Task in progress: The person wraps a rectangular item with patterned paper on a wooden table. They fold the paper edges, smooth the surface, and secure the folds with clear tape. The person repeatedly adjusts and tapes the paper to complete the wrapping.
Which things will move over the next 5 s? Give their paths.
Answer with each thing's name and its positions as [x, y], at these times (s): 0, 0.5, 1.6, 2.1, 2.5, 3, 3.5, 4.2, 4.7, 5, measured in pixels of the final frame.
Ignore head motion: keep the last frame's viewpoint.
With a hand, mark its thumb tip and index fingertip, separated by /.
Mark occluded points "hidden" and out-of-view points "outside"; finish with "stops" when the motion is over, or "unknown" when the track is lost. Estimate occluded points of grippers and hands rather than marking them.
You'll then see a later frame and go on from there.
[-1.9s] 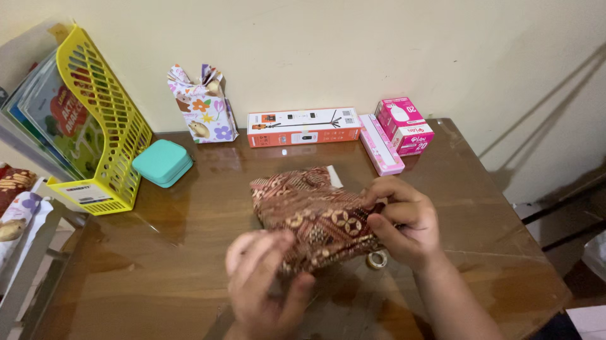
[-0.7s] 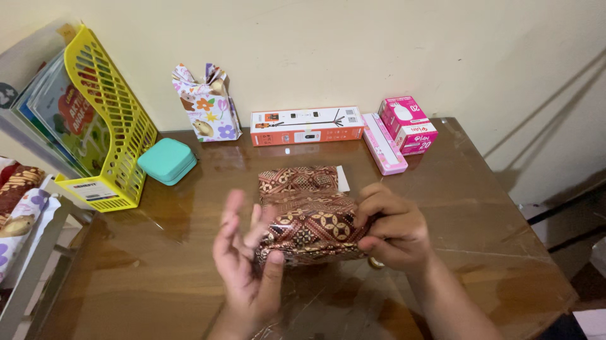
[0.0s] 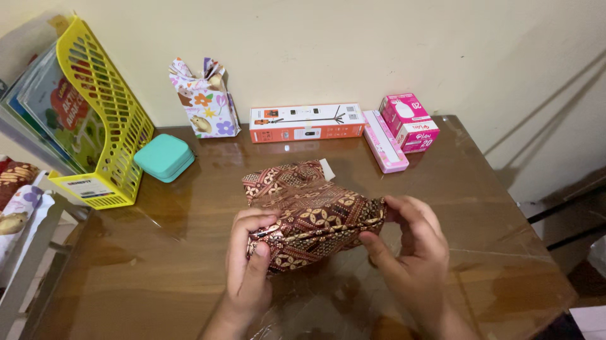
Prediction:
brown batik-patterned paper package: [308, 215] [306, 218] [305, 221] [304, 215] [304, 211] [292, 203] [292, 199] [293, 196] [298, 199] [301, 200]
small roll of clear tape: [379, 261] [379, 261] [379, 261] [379, 261] [379, 261] [379, 261] [379, 261] [383, 257] [363, 250] [362, 291]
left hand: [261, 244]/[270, 221] [262, 236]/[271, 215] [265, 234]/[278, 218] [272, 237]/[284, 221] [273, 241]/[280, 219] [271, 276]/[255, 229] [307, 296]/[310, 249] [301, 270]/[312, 245] stops
right hand: [366, 236]/[386, 201] [367, 247]/[376, 230] [370, 237]/[366, 229] [367, 226]/[356, 181] [354, 241]/[339, 217] [326, 271]/[323, 240] [324, 272]/[322, 242] [386, 281]/[374, 251] [386, 254]/[376, 251] [349, 290]/[353, 258]

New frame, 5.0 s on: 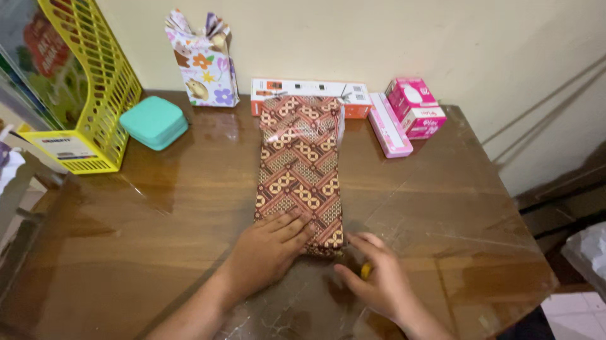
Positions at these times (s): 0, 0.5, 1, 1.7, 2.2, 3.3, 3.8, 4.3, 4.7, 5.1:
brown batik-patterned paper package: [300, 174] [299, 170] [300, 171] [303, 165] [300, 167] [304, 165] [312, 166] [336, 172] [356, 172] [357, 172]
small roll of clear tape: [365, 271] [357, 259] [341, 246] [319, 230] [316, 228] hidden [383, 235] [408, 237] stops
left hand: [300, 248]/[310, 225] [296, 246]/[311, 222] [302, 245]/[310, 230] [304, 243]/[306, 230] [301, 251]/[323, 241] [305, 252]/[318, 234] [332, 244]/[349, 227] [375, 244]/[393, 223] [386, 250]/[401, 226] [386, 251]/[400, 227]
right hand: [343, 269]/[349, 237] [335, 252]/[350, 219] [340, 267]/[335, 230] [318, 235]/[336, 224] [320, 228]/[336, 224] [338, 248]/[323, 223] [383, 245]/[379, 220] [430, 266]/[432, 251] [557, 300]/[539, 310] [546, 303]/[544, 312]

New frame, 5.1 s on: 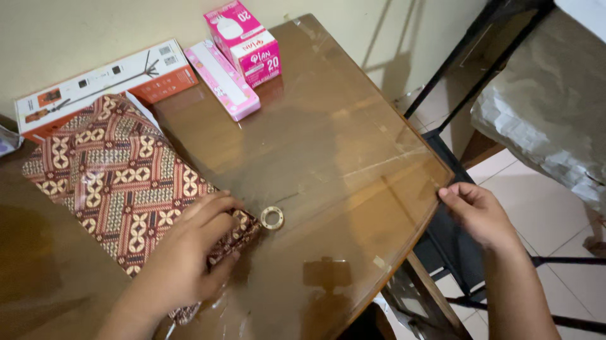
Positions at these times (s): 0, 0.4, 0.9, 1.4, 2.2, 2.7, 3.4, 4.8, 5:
brown batik-patterned paper package: [135, 194] [104, 200] [115, 193] [122, 179] [145, 182] [147, 180] [152, 180] [131, 195] [134, 193]
left hand: [234, 259]/[235, 224] [231, 265]/[239, 231] [232, 266]/[241, 222] [223, 243]/[239, 211] [245, 260]/[246, 227] [245, 262]/[248, 227] [246, 260]/[247, 232] [247, 259]/[248, 224] [245, 258]/[247, 226]
right hand: [444, 193]/[445, 202] [454, 171]/[451, 178] [433, 160]/[441, 171] [450, 200]/[441, 207] [440, 194]/[446, 211] [444, 197]/[444, 205] [452, 205]/[449, 211] [400, 234]/[400, 230] [367, 231]/[369, 224]

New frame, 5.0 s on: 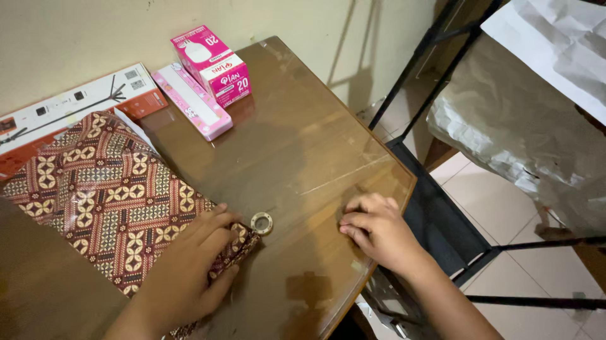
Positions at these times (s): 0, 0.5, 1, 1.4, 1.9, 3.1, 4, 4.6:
brown batik-patterned paper package: [121, 212] [124, 204] [128, 202] [127, 204] stops
right hand: [345, 233]/[347, 226] [385, 208]/[380, 202] [395, 220]/[394, 214] [409, 192]/[420, 205] [405, 189]/[417, 198] [410, 182]/[418, 185] [400, 178]/[390, 177] [391, 180]/[391, 180]

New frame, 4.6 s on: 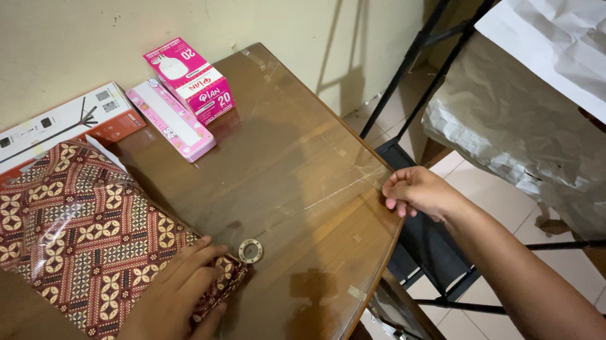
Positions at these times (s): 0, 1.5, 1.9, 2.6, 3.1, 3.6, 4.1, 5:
brown batik-patterned paper package: [102, 246] [98, 248] [101, 243] [87, 283] [87, 283] [86, 285] [60, 290] [106, 258]
strip of clear tape: hidden [405, 221] [409, 271] outside outside outside outside outside
left hand: [221, 305]/[220, 274] [218, 309]/[217, 278] [220, 316]/[215, 282] outside outside outside outside outside
right hand: [385, 193]/[386, 193] [409, 223]/[414, 233] [425, 281]/[419, 290] outside [261, 339]/[256, 332] outside outside outside/[123, 338]

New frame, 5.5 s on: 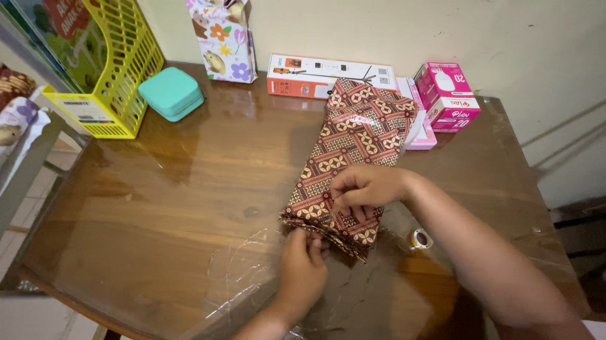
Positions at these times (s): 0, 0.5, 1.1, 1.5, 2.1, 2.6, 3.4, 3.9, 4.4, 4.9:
brown batik-patterned paper package: [348, 165] [353, 166] [349, 164] [352, 163] [362, 159] stops
strip of clear tape: [327, 223] [327, 215] [330, 215] [332, 210] [337, 198] [335, 198] [337, 195] [330, 197] [332, 193] hidden
left hand: [317, 238]/[316, 241] [319, 232]/[317, 234] [321, 236]/[320, 239] [324, 227]/[321, 237] [328, 233]/[339, 190] [331, 227]/[336, 197] [332, 226]/[337, 204] stops
right hand: [341, 205]/[347, 212] [342, 201]/[345, 206] [339, 200]/[341, 206] [341, 197]/[342, 201] [339, 195]/[344, 197] [342, 193]/[348, 191] [343, 192]/[347, 192] [339, 202]/[349, 198] [339, 194]/[343, 192] [356, 158]/[364, 163]

